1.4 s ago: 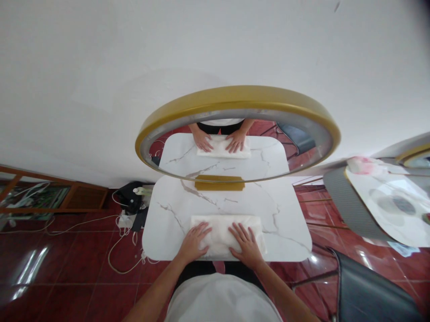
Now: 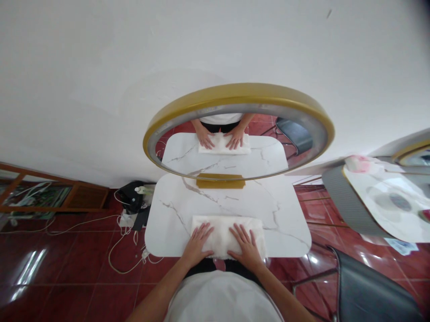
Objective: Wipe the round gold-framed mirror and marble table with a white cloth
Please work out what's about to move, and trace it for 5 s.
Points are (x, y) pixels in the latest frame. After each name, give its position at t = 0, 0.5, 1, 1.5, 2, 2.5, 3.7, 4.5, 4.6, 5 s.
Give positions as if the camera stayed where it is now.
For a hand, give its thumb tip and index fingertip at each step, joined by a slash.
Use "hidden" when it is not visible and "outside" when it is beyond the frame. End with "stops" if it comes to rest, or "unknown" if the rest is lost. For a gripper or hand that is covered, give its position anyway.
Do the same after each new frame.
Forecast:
white cloth: (226, 236) (222, 207) (224, 208) (221, 231) (196, 238) (176, 231) (176, 186) (174, 221) (175, 223) (188, 235)
left hand: (212, 252)/(213, 228) (214, 219)/(213, 201) (208, 219)/(209, 202) (204, 245)/(204, 224) (180, 255)/(180, 234) (160, 241)/(160, 222) (171, 194)/(169, 181) (166, 232)/(163, 217) (167, 237)/(164, 222) (180, 252)/(178, 235)
right hand: (230, 251)/(231, 229) (224, 216)/(227, 200) (229, 220)/(230, 202) (226, 249)/(227, 225) (201, 256)/(203, 231) (176, 243)/(181, 222) (178, 196)/(184, 180) (178, 234)/(182, 213) (179, 238)/(182, 217) (195, 252)/(193, 231)

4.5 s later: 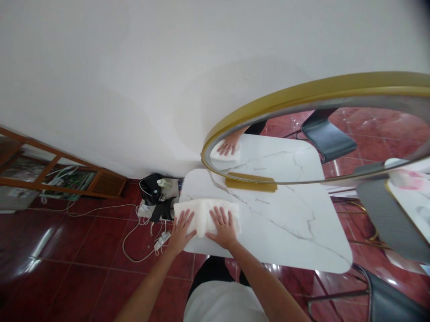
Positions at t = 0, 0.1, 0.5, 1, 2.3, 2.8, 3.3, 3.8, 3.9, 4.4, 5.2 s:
white cloth: (204, 217) (205, 220) (218, 234) (271, 237) (311, 196) (309, 192) (319, 222) (321, 252) (313, 253) (273, 246) (256, 212)
left hand: (195, 228)/(194, 212) (196, 233)/(194, 217) (209, 250)/(208, 233) (260, 251)/(259, 232) (298, 207)/(297, 191) (299, 202)/(296, 187) (307, 232)/(304, 214) (307, 265)/(306, 241) (302, 268)/(301, 244) (254, 258)/(258, 238) (240, 222)/(242, 205)
right hand: (208, 231)/(213, 210) (210, 236)/(213, 214) (227, 253)/(226, 230) (280, 260)/(279, 234) (312, 207)/(319, 192) (313, 204)/(319, 189) (323, 234)/(329, 218) (320, 266)/(329, 249) (311, 268)/(321, 250) (276, 264)/(281, 244) (260, 224)/(264, 207)

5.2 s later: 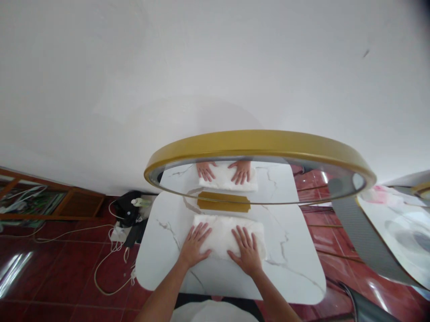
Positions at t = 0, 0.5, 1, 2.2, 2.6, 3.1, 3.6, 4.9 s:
white cloth: (226, 237) (226, 231) (222, 244) (214, 272) (187, 272) (174, 247) (171, 218) (173, 222)
left hand: (209, 249)/(211, 230) (210, 241)/(211, 222) (206, 257)/(207, 238) (205, 280)/(207, 259) (177, 277)/(180, 257) (164, 252)/(168, 235) (165, 220)/(168, 206) (168, 223)/(169, 209)

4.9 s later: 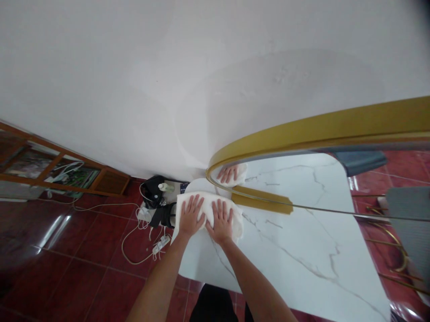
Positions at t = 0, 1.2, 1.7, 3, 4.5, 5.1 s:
white cloth: (208, 213) (304, 283) (340, 265) (340, 235) (267, 261) (264, 233)
left hand: (202, 213)/(203, 199) (290, 286)/(296, 265) (324, 267)/(331, 247) (331, 237)/(333, 220) (257, 266)/(262, 247) (255, 237)/(259, 220)
right hand: (208, 220)/(214, 203) (307, 301)/(309, 270) (339, 279)/(344, 253) (337, 243)/(346, 225) (267, 273)/(272, 250) (265, 243)/(269, 223)

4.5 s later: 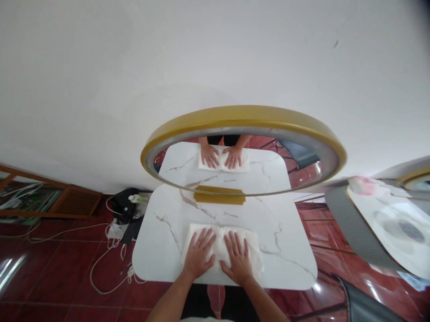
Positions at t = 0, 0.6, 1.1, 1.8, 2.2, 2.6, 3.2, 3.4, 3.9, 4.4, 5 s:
white cloth: (221, 248) (220, 224) (219, 221) (222, 228) (238, 243) (239, 217) (230, 217) (232, 218) (232, 217) (227, 218) (218, 212)
left hand: (213, 254)/(216, 236) (212, 229)/(214, 213) (212, 226)/(215, 210) (218, 227)/(217, 213) (215, 227)/(220, 215) (200, 213)/(203, 197) stops
right hand: (223, 259)/(226, 237) (221, 233)/(224, 214) (222, 230)/(224, 212) (222, 227)/(225, 214) (241, 238)/(242, 224) (243, 215)/(247, 204) (228, 207)/(238, 192) (229, 208)/(237, 194) (230, 207)/(237, 195) (221, 213)/(227, 201) (204, 208)/(211, 197)

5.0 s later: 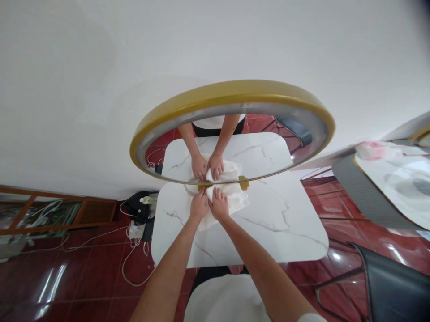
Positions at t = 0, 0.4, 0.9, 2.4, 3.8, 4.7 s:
white cloth: (224, 200) (230, 201) (216, 202) (211, 206) (218, 226) (242, 222)
left hand: (204, 203)/(208, 189) (203, 204)/(207, 189) (205, 204)/(205, 191) (209, 195)/(209, 185) (219, 220)/(212, 211) (222, 213)/(226, 209)
right hand: (210, 198)/(214, 187) (221, 197)/(227, 186) (210, 198)/(215, 188) (228, 202)/(228, 189) (228, 203)/(228, 190) (245, 222)/(242, 209)

